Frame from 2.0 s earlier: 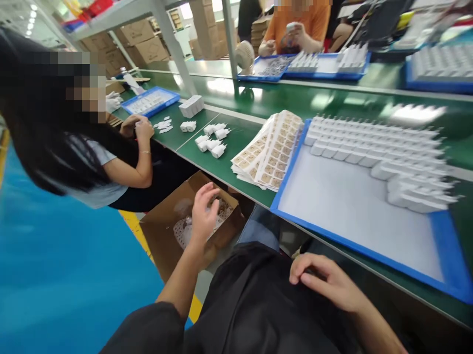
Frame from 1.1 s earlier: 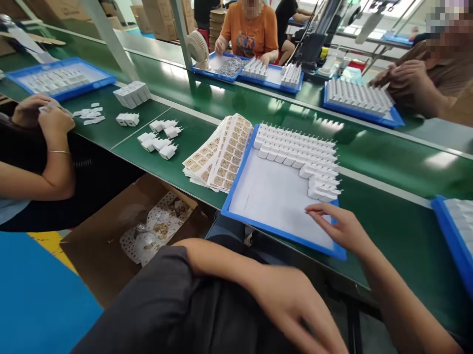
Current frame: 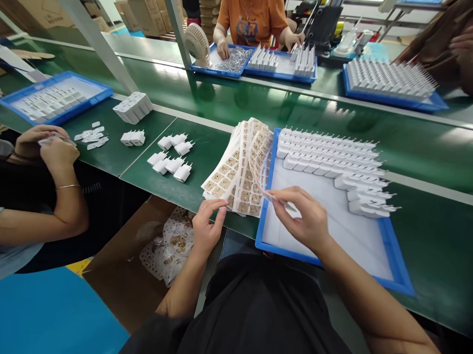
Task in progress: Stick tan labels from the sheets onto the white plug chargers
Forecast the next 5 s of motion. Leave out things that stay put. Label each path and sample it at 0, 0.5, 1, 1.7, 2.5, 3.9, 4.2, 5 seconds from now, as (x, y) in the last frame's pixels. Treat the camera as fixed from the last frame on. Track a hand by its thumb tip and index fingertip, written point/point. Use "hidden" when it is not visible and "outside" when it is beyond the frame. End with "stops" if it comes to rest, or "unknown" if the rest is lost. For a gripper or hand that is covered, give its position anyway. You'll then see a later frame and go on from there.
long sheet of tan labels: (258, 165) (331, 235) (350, 242) (371, 256) (358, 249) stops
white plug charger: (371, 210) (371, 210) (371, 210) (371, 210) (377, 211) (313, 230) stops
tan label: hidden hidden hidden hidden (348, 250) (339, 235) (332, 234) (330, 233)
left hand: (224, 207)/(228, 203) (265, 190)/(249, 174) (297, 219)/(292, 205) (300, 209)/(289, 223) (363, 217)/(404, 211) (323, 242)/(324, 220) (324, 244)/(326, 222) (323, 244)/(330, 222)
right hand: (277, 203)/(269, 201) (408, 281)/(398, 291) (409, 246)/(408, 237) (305, 222)/(300, 220) (355, 252)/(354, 254) (351, 230)/(349, 228) (345, 229)/(345, 226) (339, 230)/(343, 225)

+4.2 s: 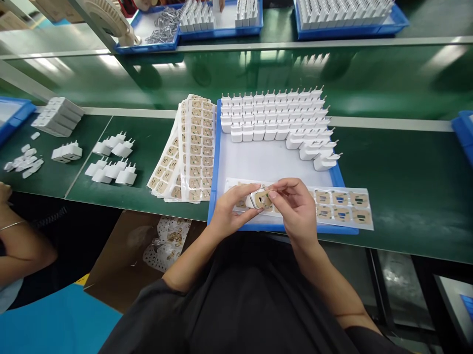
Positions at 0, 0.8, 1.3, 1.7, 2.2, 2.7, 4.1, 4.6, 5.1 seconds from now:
white plug charger: (256, 200) (256, 200) (256, 200) (253, 201) (249, 198) (251, 202) (241, 192) (239, 192) (129, 174)
tan label: (262, 199) (260, 199) (259, 199) (255, 201) (251, 198) (253, 203) (257, 192) (270, 178) (281, 165)
left hand: (262, 209)/(261, 187) (262, 209)/(262, 187) (261, 209)/(262, 188) (258, 209)/(254, 190) (256, 208)/(250, 192) (255, 206)/(254, 197) (248, 199)/(239, 181) (249, 200)/(241, 184) (136, 174)/(121, 171)
right hand: (271, 191)/(274, 187) (268, 193)/(271, 187) (266, 193)/(269, 183) (258, 196)/(256, 189) (258, 199)/(255, 190) (257, 195)/(258, 194) (261, 195)/(259, 188) (279, 181)/(278, 169) (274, 186)/(274, 176)

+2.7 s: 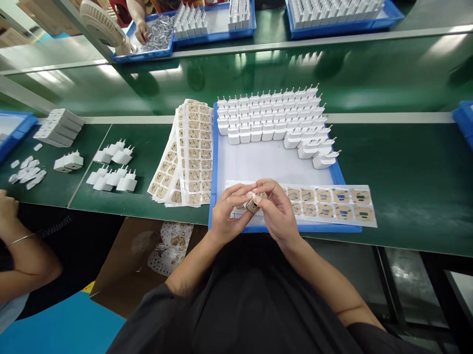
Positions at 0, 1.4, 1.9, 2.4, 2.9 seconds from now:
white plug charger: (251, 204) (239, 195) (236, 195) (128, 181) (115, 179)
tan label: (253, 205) (257, 193) (269, 178) (280, 165) (280, 165)
left hand: (256, 207)/(253, 199) (248, 201)/(238, 183) (249, 202)/(240, 186) (137, 180)/(121, 178) (124, 183)/(115, 179)
right hand: (257, 197)/(257, 196) (260, 196)/(259, 189) (278, 182)/(277, 169) (274, 187)/(273, 177) (275, 186)/(274, 177)

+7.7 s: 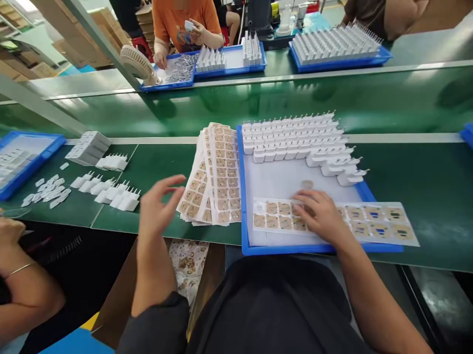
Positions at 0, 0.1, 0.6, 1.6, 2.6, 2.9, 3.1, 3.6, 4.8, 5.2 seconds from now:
long sheet of tan labels: (331, 220) (331, 220) (331, 220) (345, 227) (348, 222) (346, 221) (346, 220) (350, 220) (346, 219) (346, 219)
white plug charger: (350, 178) (350, 178) (350, 178) (350, 178) (350, 178) (350, 178) (350, 178) (350, 178) (323, 185) (292, 210)
tan label: hidden hidden hidden hidden (287, 230) (287, 227) (286, 228) (298, 214) (322, 223) (318, 233)
left hand: (183, 186)/(182, 175) (217, 203)/(217, 193) (262, 217)/(263, 209) (274, 215)/(265, 200) (288, 228)/(282, 207) (287, 226)/(279, 205) (284, 225)/(278, 204) (270, 222)/(267, 201) (318, 185)/(319, 182) (293, 221)/(287, 200)
right hand: (296, 205)/(292, 199) (294, 208)/(291, 203) (291, 216)/(289, 214) (277, 229)/(273, 230) (284, 229)/(285, 223) (289, 226)/(283, 219) (289, 227)/(281, 221) (306, 216)/(299, 215) (334, 219)/(328, 218) (327, 225)/(320, 224)

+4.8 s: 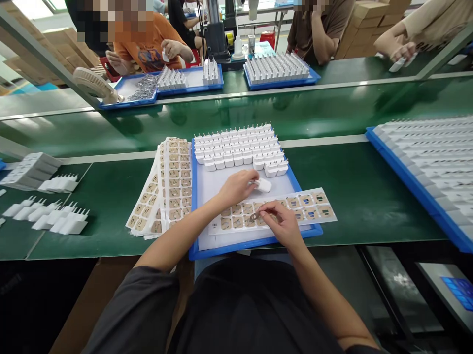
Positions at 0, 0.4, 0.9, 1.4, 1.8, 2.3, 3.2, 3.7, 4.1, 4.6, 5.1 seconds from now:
white plug charger: (262, 185) (229, 209) (223, 215) (215, 218) (213, 217) (213, 216) (208, 214) (206, 216) (205, 217) (204, 219) (144, 209)
tan label: (253, 217) (243, 226) (236, 224) (229, 218) (226, 218) (225, 217) (222, 217) (220, 220) (220, 222) (221, 221) (258, 180)
left hand: (255, 185)/(256, 182) (225, 218)/(225, 201) (229, 225)/(227, 207) (230, 226)/(227, 207) (230, 226)/(227, 207) (230, 226)/(227, 207) (226, 224)/(222, 206) (226, 222)/(218, 210) (225, 222)/(219, 212) (226, 225)/(220, 211) (171, 209)/(158, 198)
right hand: (262, 212)/(259, 212) (248, 218)/(245, 218) (238, 215)/(238, 216) (232, 210)/(232, 210) (231, 211)/(230, 209) (231, 211)/(229, 210) (223, 214)/(223, 205) (222, 213)/(220, 209) (222, 213)/(221, 212) (224, 216)/(221, 215) (258, 184)/(259, 175)

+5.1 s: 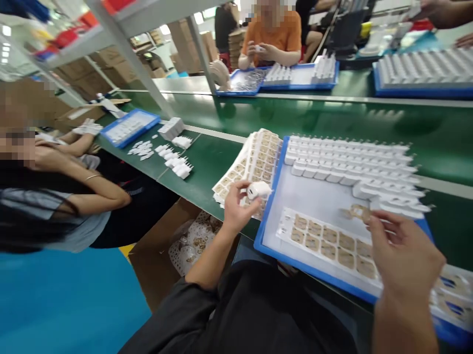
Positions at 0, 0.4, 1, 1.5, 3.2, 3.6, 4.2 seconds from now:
long sheet of tan labels: (362, 258) (362, 258) (362, 258) (362, 258) (330, 245) (340, 253) (368, 263)
white plug charger: (258, 192) (194, 148) (199, 150) (206, 153) stops
white plug charger: (384, 206) (384, 206) (384, 206) (385, 207) (275, 207) (279, 207) (287, 207)
tan label: (359, 212) (348, 209) stops
left hand: (257, 198)/(250, 183) (198, 153)/(193, 148) unknown
right hand: (366, 218)/(369, 208) (344, 222)/(341, 215) (364, 221)/(359, 209) (386, 213)/(384, 212) (293, 232)/(291, 232) (299, 238)/(295, 234) (295, 228)/(293, 229)

